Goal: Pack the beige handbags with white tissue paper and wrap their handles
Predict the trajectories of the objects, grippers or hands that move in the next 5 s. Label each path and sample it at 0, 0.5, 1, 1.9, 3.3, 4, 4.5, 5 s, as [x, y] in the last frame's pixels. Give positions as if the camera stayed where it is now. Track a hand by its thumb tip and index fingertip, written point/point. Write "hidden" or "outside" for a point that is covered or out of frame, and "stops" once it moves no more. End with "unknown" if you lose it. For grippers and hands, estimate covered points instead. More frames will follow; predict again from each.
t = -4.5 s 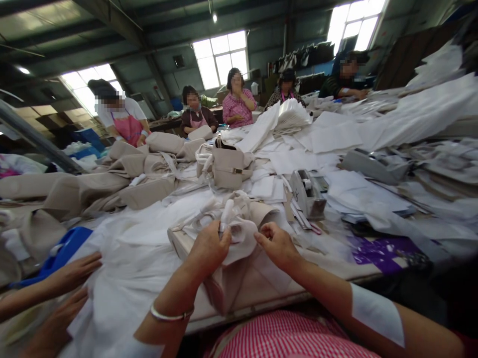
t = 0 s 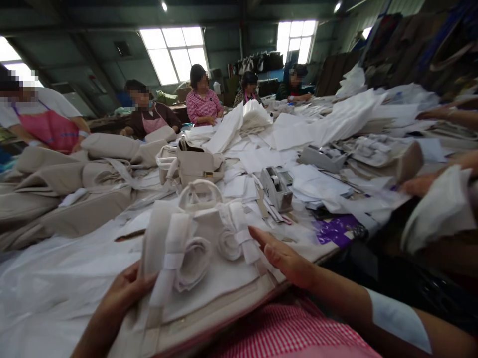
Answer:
beige handbag with wrapped straps: [198, 278] [174, 278] [145, 277] [229, 275] [242, 265] [244, 263] [241, 260] [235, 241]
right hand: [263, 247]/[250, 229] [265, 300]/[239, 259] [226, 229]/[219, 217] unknown

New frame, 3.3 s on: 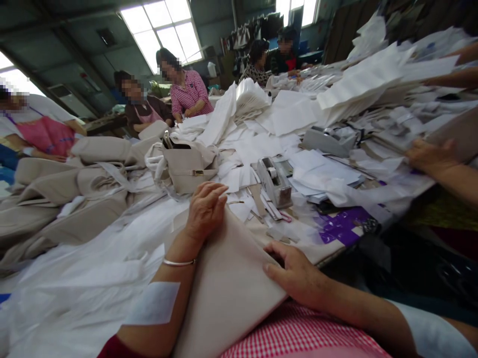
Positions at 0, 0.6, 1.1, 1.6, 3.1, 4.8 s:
beige handbag with wrapped straps: [228, 283] [230, 280] [230, 273] [227, 247] [205, 295] [210, 300]
left hand: [225, 198]/[227, 194] [230, 202]/[225, 213] [231, 201]/[225, 211] [237, 212]/[230, 213] [154, 278]/[175, 284] [184, 319]/[189, 312]
right hand: [267, 267]/[261, 262] [252, 255]/[245, 244] [236, 243]/[224, 220] [266, 242]/[263, 249] [233, 276]/[222, 255] [230, 291]/[220, 269]

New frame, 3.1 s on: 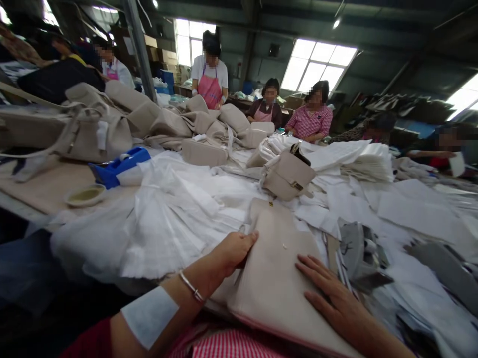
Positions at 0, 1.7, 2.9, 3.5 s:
left hand: [262, 231]/[263, 248] [247, 276]/[244, 274] [287, 266]/[282, 249] [288, 283]/[282, 250]
right hand: [305, 290]/[295, 263] [300, 299]/[289, 272] [281, 264]/[281, 240] [283, 251]/[279, 237]

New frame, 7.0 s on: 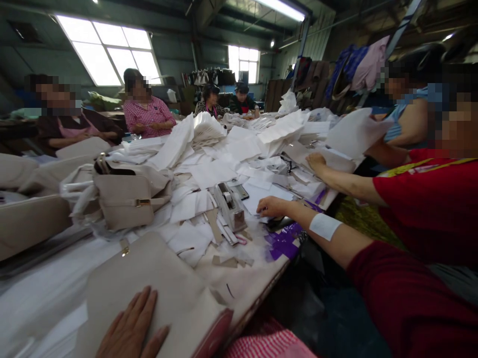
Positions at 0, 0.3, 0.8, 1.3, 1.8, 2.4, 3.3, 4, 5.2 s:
beige handbag with wrapped straps: hidden [153, 308] [150, 306] [151, 305] [153, 305] [152, 304] [153, 304] [152, 305] outside
white tissue paper sheet: [263, 194] [263, 194] [263, 194] [263, 194] [263, 194] [263, 194] [263, 194] [260, 195] [111, 338]
right hand: [262, 217]/[257, 215] [264, 214]/[260, 214] [264, 212]/[261, 213] [265, 212]/[261, 213] [263, 206]/[261, 207] [260, 210]/[258, 207] [259, 209]/[259, 209] [259, 201]/[262, 203] [102, 283]/[104, 282]

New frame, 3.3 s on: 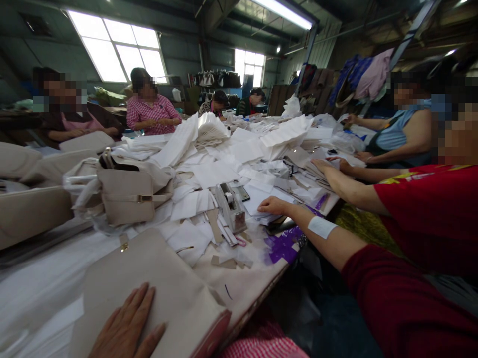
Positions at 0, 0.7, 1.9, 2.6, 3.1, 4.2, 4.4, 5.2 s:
beige handbag with wrapped straps: [151, 300] [150, 302] outside outside [160, 355] outside outside [163, 354]
white tissue paper sheet: [264, 196] [262, 197] [111, 332] [104, 322] [129, 304] [130, 287] [138, 282] [117, 307]
left hand: [156, 327]/[150, 292] [157, 327]/[151, 293] [112, 327]/[103, 293] [81, 353]/[83, 331] [93, 349]/[91, 327] [133, 309]/[138, 295] [146, 294]/[153, 275] [158, 328]/[157, 286]
right hand: [260, 211]/[259, 211] [260, 203]/[263, 205] [103, 276]/[104, 276] [128, 334]/[138, 312] [151, 279]/[159, 262] outside/[105, 334] unknown

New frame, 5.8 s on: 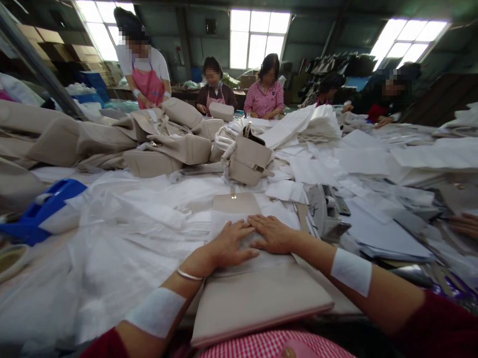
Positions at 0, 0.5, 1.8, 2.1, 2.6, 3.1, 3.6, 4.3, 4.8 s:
white tissue paper sheet: [246, 241] [252, 243] [255, 256] [247, 259] [248, 260] [246, 261] [239, 265] [245, 262] [243, 261]
left hand: [258, 258]/[259, 230] [254, 265]/[254, 233] [248, 265]/[251, 239] [227, 255]/[221, 239] [227, 258]/[213, 254] [226, 259]/[213, 256] [228, 253]/[215, 250] [227, 260]/[216, 251] [228, 261]/[215, 252]
right hand: [250, 245]/[245, 221] [257, 215]/[256, 209] [245, 229]/[243, 231] [245, 240]/[244, 241] [245, 240]/[258, 246] [243, 242]/[255, 250] [242, 258]/[247, 259] [242, 240]/[254, 245] [241, 247]/[248, 254]

